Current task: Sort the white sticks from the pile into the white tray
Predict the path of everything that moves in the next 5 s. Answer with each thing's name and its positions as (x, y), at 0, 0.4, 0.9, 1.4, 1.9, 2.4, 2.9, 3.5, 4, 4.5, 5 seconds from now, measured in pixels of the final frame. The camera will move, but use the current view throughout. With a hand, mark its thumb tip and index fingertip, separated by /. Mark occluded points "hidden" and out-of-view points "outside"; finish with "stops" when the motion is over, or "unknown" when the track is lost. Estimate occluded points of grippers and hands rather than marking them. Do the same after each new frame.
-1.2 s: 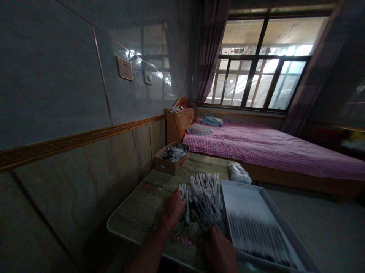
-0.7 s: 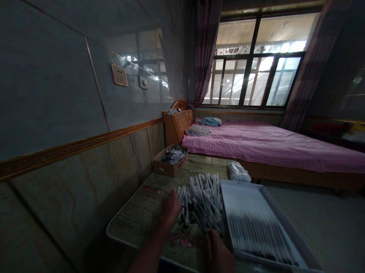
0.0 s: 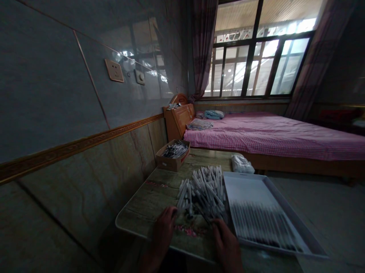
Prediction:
white pen-like stick: hidden hidden (203, 214) (189, 213) (186, 208) (190, 210) (190, 211) (190, 211) (190, 214) (191, 217) (190, 218)
left hand: (175, 215)/(178, 214) (175, 215)/(178, 214) (171, 216)/(175, 216) (170, 217)/(174, 214) (176, 213)/(179, 209) (178, 216)/(184, 212) (178, 217)/(185, 213) (178, 218)/(185, 214) (178, 218)/(185, 215) (180, 220)/(186, 219) (180, 220)/(186, 220)
right hand: (214, 225)/(210, 225) (215, 227)/(211, 225) (216, 231)/(210, 227) (201, 220)/(198, 208) (197, 217)/(193, 220) (202, 212)/(199, 210) (202, 212)/(199, 210) (202, 213)/(198, 211) (201, 214)/(197, 214) (203, 219)/(197, 217) (200, 218)/(196, 219)

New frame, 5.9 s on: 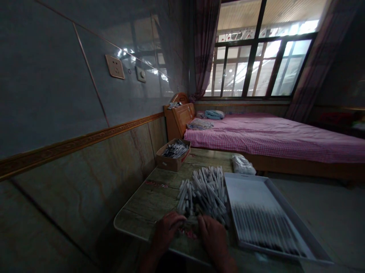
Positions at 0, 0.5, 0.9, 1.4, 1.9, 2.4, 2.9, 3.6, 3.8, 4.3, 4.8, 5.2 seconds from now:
white pen-like stick: (192, 220) (191, 222) (192, 218) (213, 195) (208, 198) (203, 198) (195, 198) (196, 201) (196, 203) (193, 204) (190, 210) (184, 205)
left hand: (182, 221)/(186, 222) (182, 222)/(185, 223) (181, 216)/(186, 217) (187, 188)/(193, 188) (197, 196)/(201, 197) (189, 187)/(186, 184) (185, 187)/(183, 187) (184, 197)/(184, 194) (184, 197)/(184, 194) (183, 200)/(182, 198) (180, 203)/(180, 201) (178, 200)/(177, 194)
right hand: (200, 218)/(197, 226) (199, 222)/(195, 226) (201, 216)/(198, 229) (220, 209)/(215, 206) (217, 208)/(213, 205) (214, 208)/(210, 205) (210, 211)/(205, 207) (209, 211)/(206, 207) (208, 212)/(205, 208) (206, 214)/(202, 209) (203, 217)/(196, 217) (198, 218)/(192, 221)

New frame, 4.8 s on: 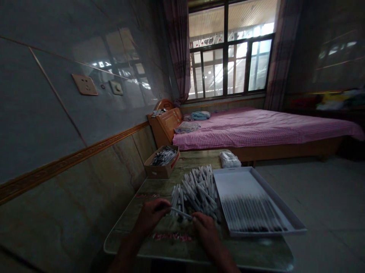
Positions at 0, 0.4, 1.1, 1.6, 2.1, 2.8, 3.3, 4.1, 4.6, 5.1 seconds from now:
white pen-like stick: (181, 213) (174, 210) (279, 201) (283, 206) (273, 202) hidden hidden hidden hidden hidden
left hand: (170, 209)/(170, 207) (167, 206)/(166, 201) (172, 215)/(169, 210) (173, 216)/(171, 212) (173, 215)/(172, 212) (170, 218)/(172, 213) (170, 218)/(172, 214) (179, 224)/(182, 220) (194, 201)/(200, 199) (203, 193)/(205, 194)
right hand: (194, 218)/(188, 219) (189, 220)/(184, 224) (293, 214)/(292, 220) (294, 212)/(291, 206) (283, 208)/(281, 203) (287, 212)/(287, 204) (212, 234)/(205, 229) (194, 234)/(189, 233) (217, 224)/(216, 229) (231, 228)/(226, 227)

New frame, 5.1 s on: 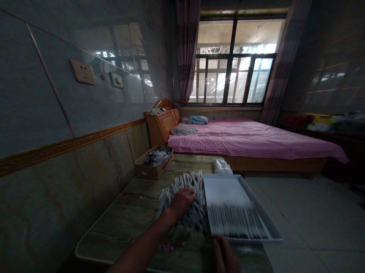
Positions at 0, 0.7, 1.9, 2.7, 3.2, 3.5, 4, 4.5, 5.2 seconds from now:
left hand: (192, 200)/(194, 202) (176, 214)/(183, 212) (146, 233)/(150, 228) (153, 234)/(163, 226) (156, 234)/(163, 228) (155, 234)/(162, 229) (155, 234)/(162, 230) (154, 235)/(162, 231) (155, 236)/(164, 234)
right hand: (216, 241)/(211, 239) (217, 242)/(213, 239) (182, 234)/(174, 228) (182, 223)/(179, 222) (176, 223)/(173, 222) (176, 224)/(173, 222) (177, 226)/(172, 223) (175, 229)/(171, 232) (173, 228)/(172, 235)

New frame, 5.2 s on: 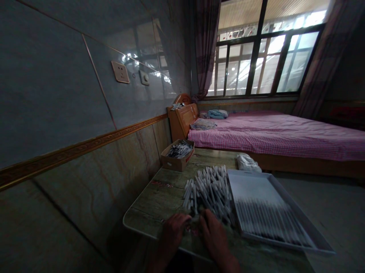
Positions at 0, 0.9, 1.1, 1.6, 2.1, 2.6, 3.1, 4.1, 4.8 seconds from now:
white pen-like stick: (195, 219) (195, 219) (195, 219) (195, 218) (195, 222) (202, 206) (206, 197) (193, 205) (193, 207)
left hand: (185, 221)/(192, 220) (184, 222)/(192, 221) (184, 222)/(193, 220) (185, 220)/(192, 220) (185, 225)/(192, 224) (178, 197)/(184, 196) (196, 196)/(200, 195) (181, 194)/(180, 195) (177, 195)/(180, 198)
right hand: (202, 216)/(200, 223) (199, 217)/(199, 226) (198, 218)/(198, 226) (196, 224)/(197, 222) (198, 223)/(197, 224) (213, 211)/(208, 212) (215, 210)/(212, 206) (206, 216)/(202, 212) (205, 218)/(201, 214)

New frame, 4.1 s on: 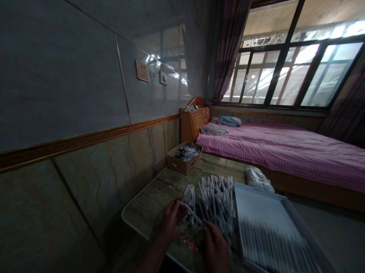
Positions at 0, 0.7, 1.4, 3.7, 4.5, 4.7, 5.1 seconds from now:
white pen-like stick: (193, 213) (192, 216) (194, 217) hidden (241, 222) hidden hidden
left hand: (182, 199)/(181, 200) (178, 199)/(181, 203) (184, 202)/(185, 205) (184, 208)/(186, 204) (180, 210)/(183, 201) stops

